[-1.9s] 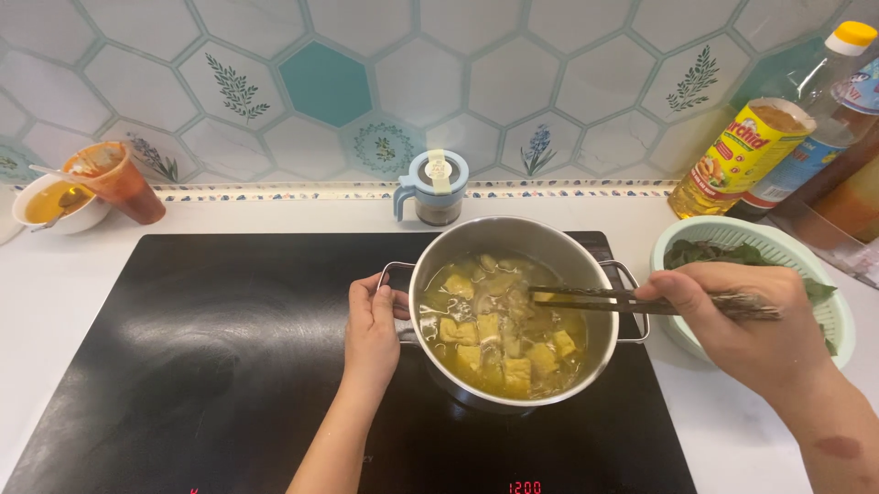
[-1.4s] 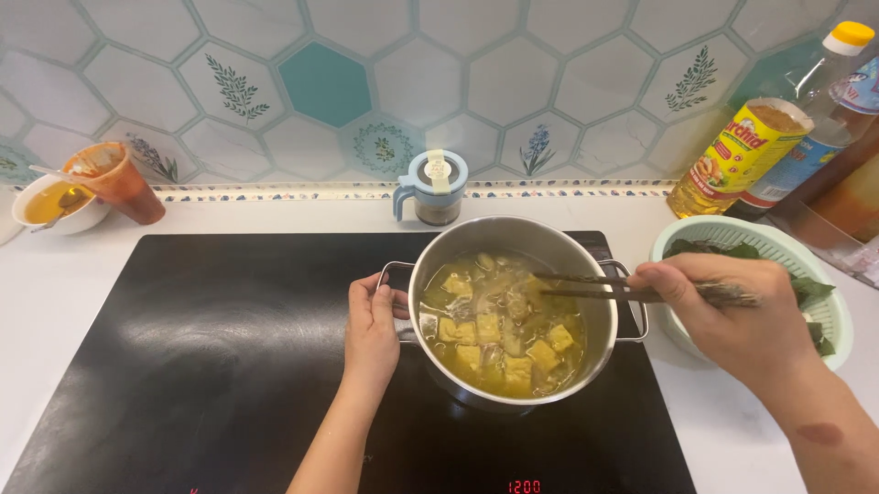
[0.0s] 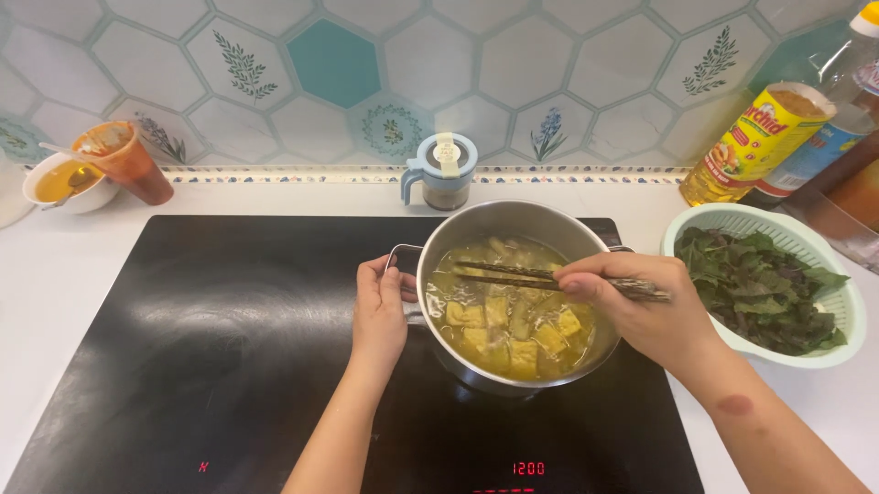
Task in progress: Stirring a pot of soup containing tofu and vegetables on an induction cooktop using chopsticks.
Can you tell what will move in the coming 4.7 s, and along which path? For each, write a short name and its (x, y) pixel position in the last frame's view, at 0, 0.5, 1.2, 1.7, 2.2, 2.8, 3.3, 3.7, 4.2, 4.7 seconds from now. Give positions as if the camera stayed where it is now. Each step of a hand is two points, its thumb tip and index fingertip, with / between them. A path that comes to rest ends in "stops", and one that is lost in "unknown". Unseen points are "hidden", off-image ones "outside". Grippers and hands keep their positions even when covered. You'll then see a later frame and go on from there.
pair of dark chopsticks: (562, 281) (552, 291) (591, 257) (609, 249) (622, 247) (652, 273) (631, 305) (651, 296) (666, 266) (653, 280)
right hand: (579, 277)/(567, 270) (555, 299)/(551, 288) (598, 255)/(590, 249) (616, 240)/(618, 226) (621, 240)/(626, 235) (649, 242)/(666, 256) (638, 290)/(628, 284) (652, 281)/(653, 283) (721, 217)/(681, 253) (664, 259)/(648, 272)

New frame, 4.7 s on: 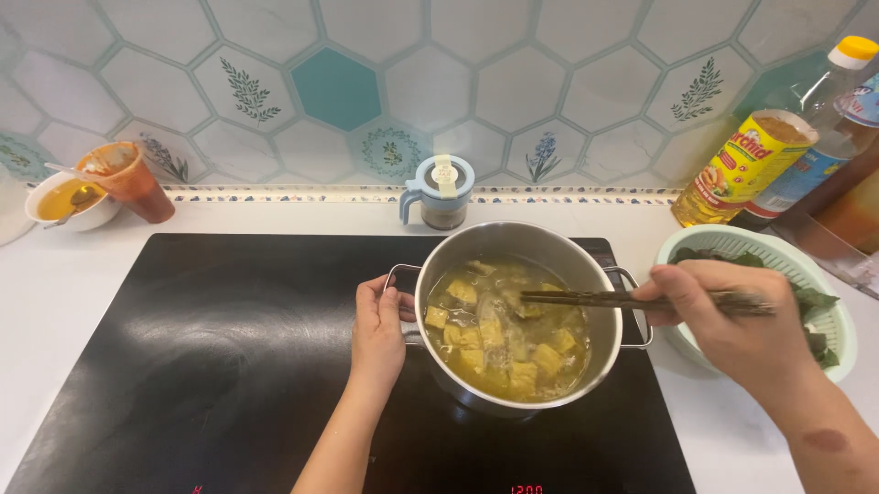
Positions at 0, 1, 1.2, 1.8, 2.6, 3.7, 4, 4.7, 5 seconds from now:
pair of dark chopsticks: (646, 301) (670, 284) (653, 306) (596, 325) (565, 325) (568, 276) (583, 299) (613, 263) (559, 276)
right hand: (656, 280)/(641, 293) (658, 244)/(652, 271) (654, 241)/(652, 275) (582, 316)/(584, 321) (560, 313)/(554, 318) (593, 232)/(580, 249) (593, 274)/(579, 286) (623, 246)/(611, 254) (576, 268)/(564, 267)

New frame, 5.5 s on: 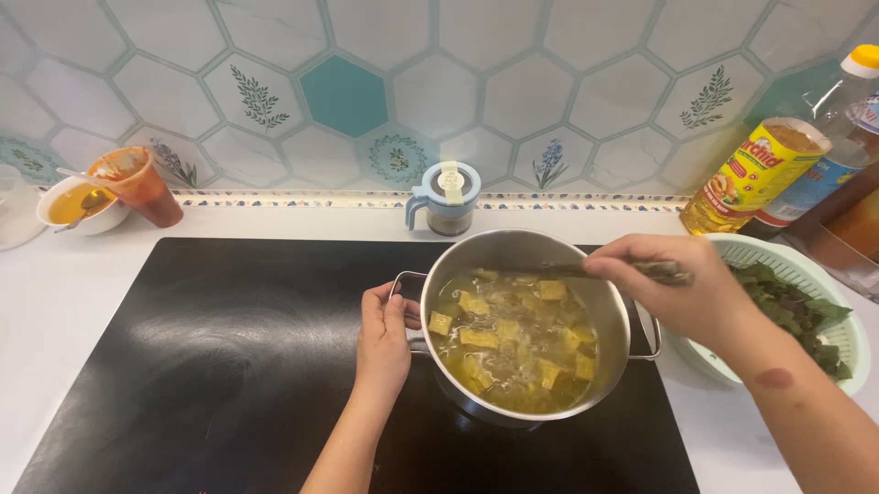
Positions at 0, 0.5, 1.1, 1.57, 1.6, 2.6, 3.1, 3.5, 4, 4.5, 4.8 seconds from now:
pair of dark chopsticks: (588, 272) (618, 276) (606, 329) (631, 300) (636, 299) (623, 294) (646, 296) (554, 321) (561, 311) (586, 292) (588, 303)
right hand: (604, 264)/(594, 260) (625, 268)/(618, 265) (609, 339)/(602, 333) (688, 264)/(656, 285) (683, 267)/(653, 286) (649, 278)/(631, 281) (666, 274)/(649, 285) (584, 318)/(571, 311) (596, 306)/(578, 294) (612, 292)/(596, 280) (611, 313)/(594, 301)

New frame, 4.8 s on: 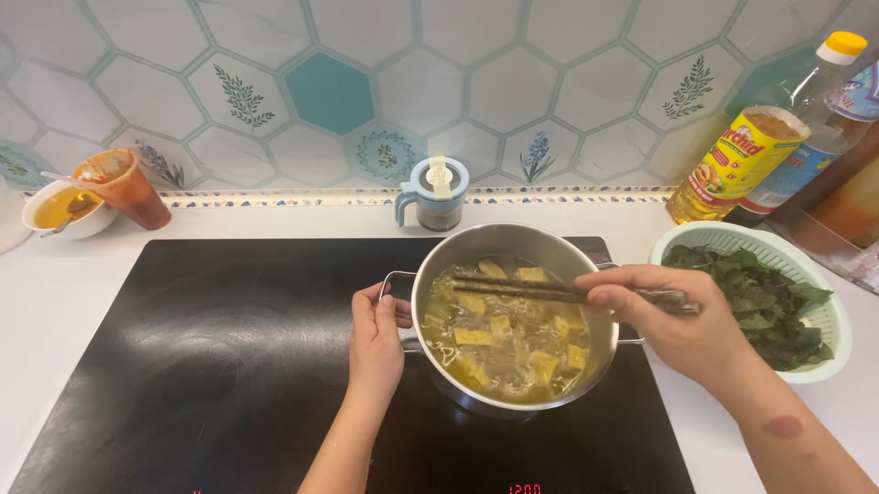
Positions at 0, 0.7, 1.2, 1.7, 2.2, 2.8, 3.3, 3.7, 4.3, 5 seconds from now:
pair of dark chopsticks: (575, 294) (609, 321) (680, 309) (681, 311) (687, 290) (631, 296) (608, 298) (641, 311) (587, 337) (530, 341)
left hand: (388, 298)/(393, 289) (388, 297)/(392, 292) (396, 362)/(402, 365) (515, 490)/(495, 483) (373, 350)/(374, 342) (387, 300)/(386, 286) stops
right hand: (598, 302)/(582, 291) (640, 311)/(619, 309) (735, 286)/(701, 296) (735, 283)/(700, 293) (730, 278)/(706, 276) (646, 300)/(639, 282) (625, 302)/(616, 286) (666, 300)/(646, 292) (617, 326)/(597, 317) (532, 363)/(526, 337)

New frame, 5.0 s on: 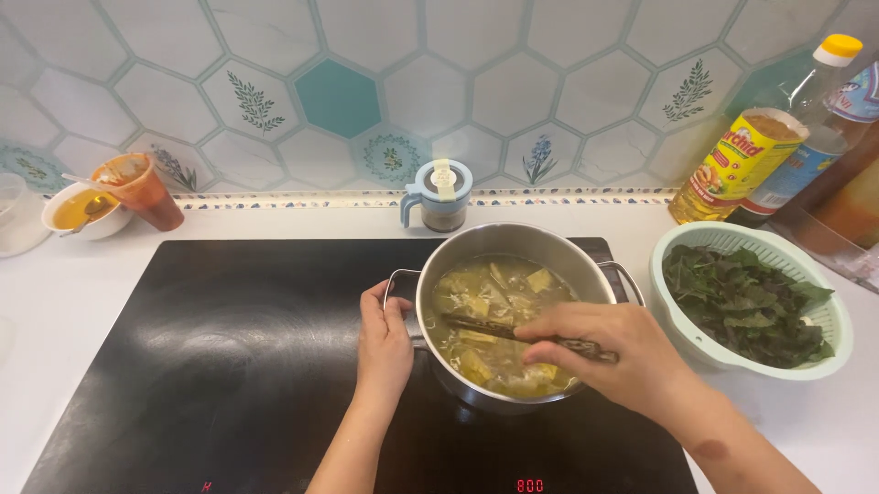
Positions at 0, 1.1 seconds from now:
pair of dark chopsticks: (530, 338) (571, 290)
right hand: (532, 358)/(527, 334) (585, 301)/(570, 288)

